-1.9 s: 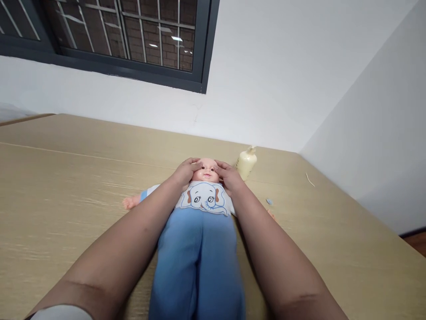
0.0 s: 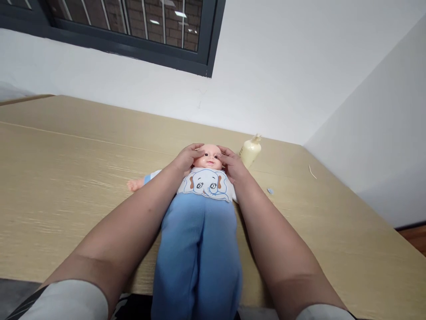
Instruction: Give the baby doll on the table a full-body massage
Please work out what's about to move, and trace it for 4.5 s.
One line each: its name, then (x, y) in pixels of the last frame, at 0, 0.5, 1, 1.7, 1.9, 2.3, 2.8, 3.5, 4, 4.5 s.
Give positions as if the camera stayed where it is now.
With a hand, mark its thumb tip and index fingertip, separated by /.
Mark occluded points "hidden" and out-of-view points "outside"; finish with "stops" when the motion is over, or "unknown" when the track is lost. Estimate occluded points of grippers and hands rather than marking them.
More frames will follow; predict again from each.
left hand: (208, 154)/(205, 147) (210, 153)/(207, 148) (212, 154)/(207, 146) (212, 154)/(207, 147) (211, 153)/(207, 147) (208, 158)/(206, 146) (210, 164)/(206, 146) (211, 165)/(205, 144) (209, 160)/(204, 144) (210, 162)/(205, 144)
right hand: (215, 155)/(217, 149) (216, 154)/(216, 149) (213, 154)/(216, 149) (214, 155)/(217, 149) (214, 154)/(216, 149) (215, 158)/(214, 149) (210, 166)/(218, 146) (209, 165)/(218, 147) (216, 157)/(218, 147) (212, 164)/(219, 148)

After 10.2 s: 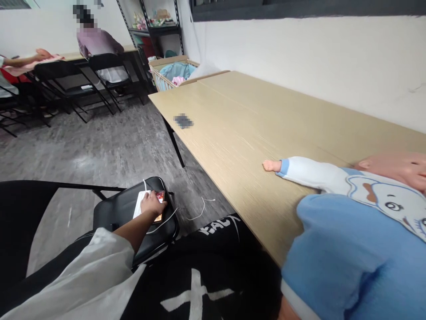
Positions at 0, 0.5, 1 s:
left hand: (165, 202)/(156, 194) (160, 202)/(150, 191) (235, 147)/(239, 137)

